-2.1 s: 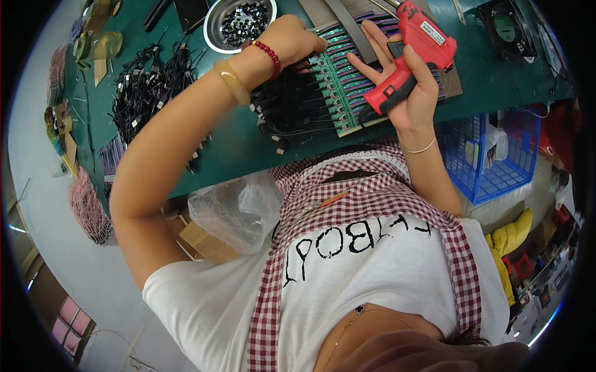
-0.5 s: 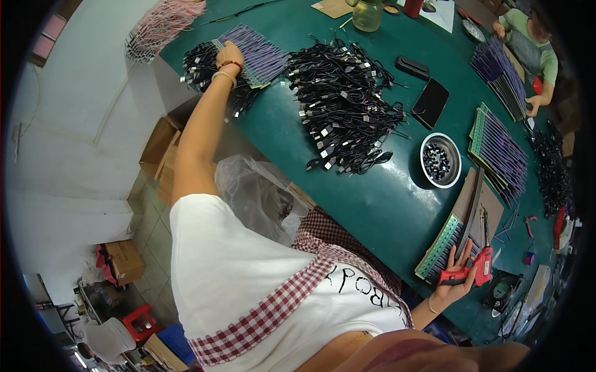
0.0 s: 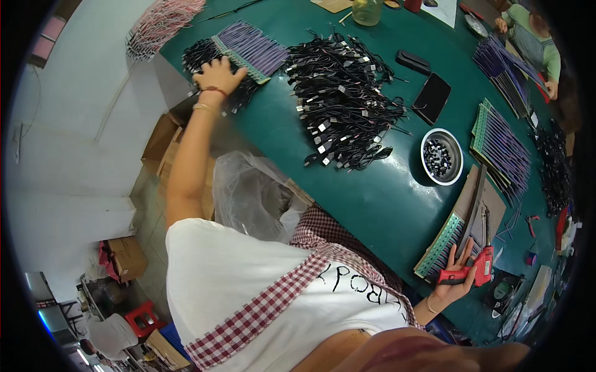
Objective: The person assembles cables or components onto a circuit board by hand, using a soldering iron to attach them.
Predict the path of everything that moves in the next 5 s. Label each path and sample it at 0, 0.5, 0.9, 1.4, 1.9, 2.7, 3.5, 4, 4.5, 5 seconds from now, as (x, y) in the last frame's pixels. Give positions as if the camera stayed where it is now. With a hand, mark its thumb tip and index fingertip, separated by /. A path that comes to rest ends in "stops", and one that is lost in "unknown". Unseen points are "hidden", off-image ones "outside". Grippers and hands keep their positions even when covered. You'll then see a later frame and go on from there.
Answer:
red soldering gun: (481, 266) (480, 268) (480, 258) (479, 255) (481, 263) (485, 278) (482, 269) (479, 267) (466, 273) (456, 280)
circuit board panel with black USB cables: (237, 60) (235, 61) (227, 69) (255, 61) stops
left hand: (244, 70)/(226, 59) (252, 70)/(229, 58) (229, 57)/(209, 50) (441, 224)/(431, 208) (438, 224)/(436, 214) (429, 153)/(430, 143) (441, 154)/(437, 148) (434, 244)/(440, 240) (446, 259)/(436, 261) (431, 268)/(426, 268)
right hand: (475, 267)/(474, 258) (475, 267)/(474, 257) (476, 256)/(477, 244) (472, 252)/(473, 246) unknown

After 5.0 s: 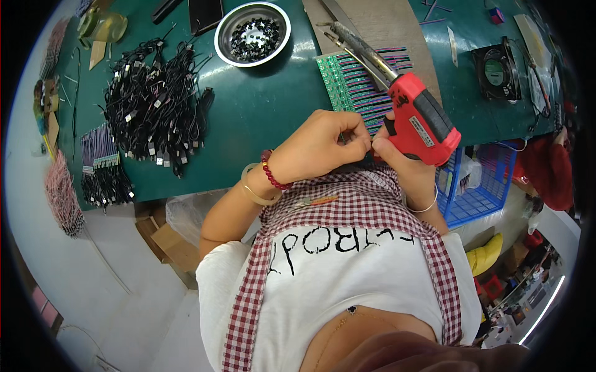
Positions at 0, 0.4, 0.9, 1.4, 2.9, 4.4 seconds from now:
red soldering gun: (420, 123) (461, 110) (422, 110) (421, 113) (423, 115) (426, 123)
left hand: (366, 145)/(363, 147) (314, 69)/(311, 76) (316, 67)/(312, 75) stops
right hand: (376, 143)/(387, 114) (439, 121)/(435, 103) (404, 126)/(402, 114) (401, 130)/(401, 119) (399, 131)/(404, 133) (403, 137)/(404, 129)

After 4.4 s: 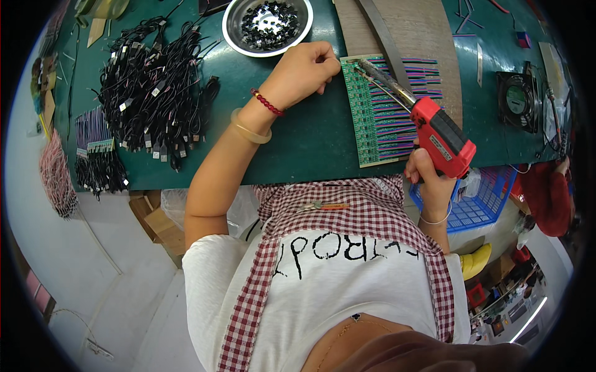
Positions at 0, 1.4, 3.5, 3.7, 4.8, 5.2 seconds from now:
red soldering gun: (441, 139) (491, 173) (531, 92) (530, 91) (492, 137) (490, 171)
left hand: (338, 65)/(331, 73) (435, 202)/(441, 173) (477, 138)/(470, 129) (478, 135)/(472, 127) (459, 169)/(456, 144) (442, 186)/(448, 158)
right hand: (416, 150)/(417, 140) (480, 192)/(467, 150) unknown

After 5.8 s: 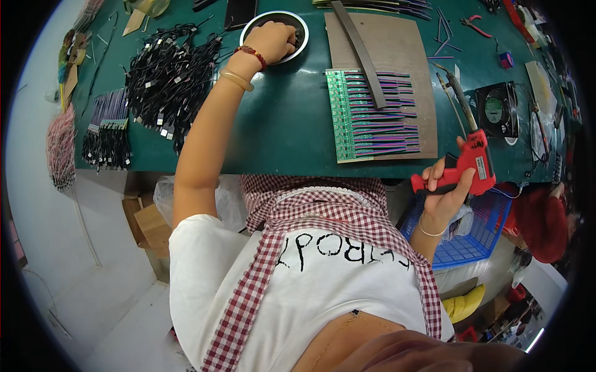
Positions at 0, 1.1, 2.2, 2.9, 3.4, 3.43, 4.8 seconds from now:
red soldering gun: (475, 166) (472, 148) (438, 147) (422, 158) (418, 160) (418, 160) (447, 160)
left hand: (290, 44)/(287, 41) (295, 39)/(299, 35) (336, 90)/(332, 97) (339, 89)/(330, 94) (339, 89)/(330, 92) (339, 89)/(330, 92) (304, 30)/(298, 31)
right hand: (478, 171)/(459, 138) (459, 151)/(449, 124) (412, 157)/(413, 143) (398, 171)/(403, 155) (395, 171)/(399, 166) (395, 172)/(399, 165) (418, 167)/(420, 151)

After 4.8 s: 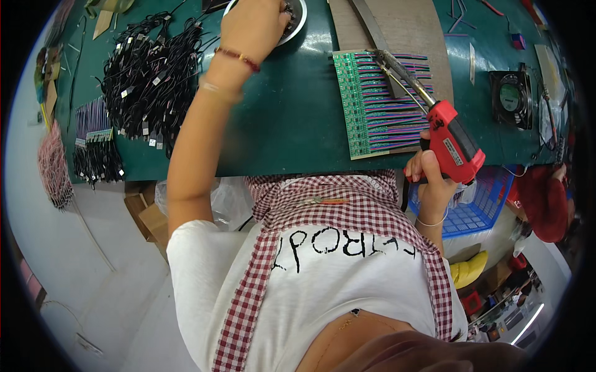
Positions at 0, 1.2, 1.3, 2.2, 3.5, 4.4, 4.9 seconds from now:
red soldering gun: (453, 143) (471, 144) (473, 142) (441, 135) (423, 146) (436, 149) (452, 148)
left hand: (288, 7)/(280, 7) (287, 12)/(283, 12) (296, 22)/(295, 18) (343, 99)/(341, 103) (335, 72)/(326, 78) (335, 72)/(325, 78) (301, 21)/(286, 21)
right hand: (424, 151)/(425, 132) (444, 147)/(443, 127) (441, 148)/(442, 125) (403, 146)/(413, 122) (399, 160)/(403, 153) (411, 161)/(414, 145) (424, 157)/(425, 139)

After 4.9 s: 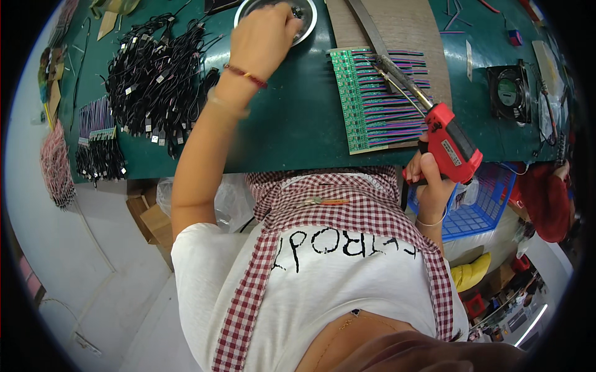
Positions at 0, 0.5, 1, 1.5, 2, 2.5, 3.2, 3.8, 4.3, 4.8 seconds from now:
red soldering gun: (452, 144) (535, 205) (528, 157) (446, 124) (412, 123) (391, 133) (443, 137) (429, 148) (423, 151) (423, 153)
small black component: hidden hidden hidden (396, 130) (374, 138) hidden hidden (335, 81) stops
left hand: (299, 22)/(284, 23) (280, 28)/(275, 28) (272, 20)/(272, 18) (389, 127)/(390, 122) (371, 138)/(368, 134) (357, 151)/(358, 147) (322, 80)/(315, 87) (334, 81)/(327, 87) stops
right hand: (424, 154)/(424, 136) (526, 192)/(527, 179) (523, 148)/(518, 153) (410, 142)/(421, 121) (381, 144)/(392, 122) (373, 150)/(384, 124) (419, 149)/(416, 143) (408, 161)/(406, 146) (402, 162)/(400, 167) (402, 165)/(401, 151)

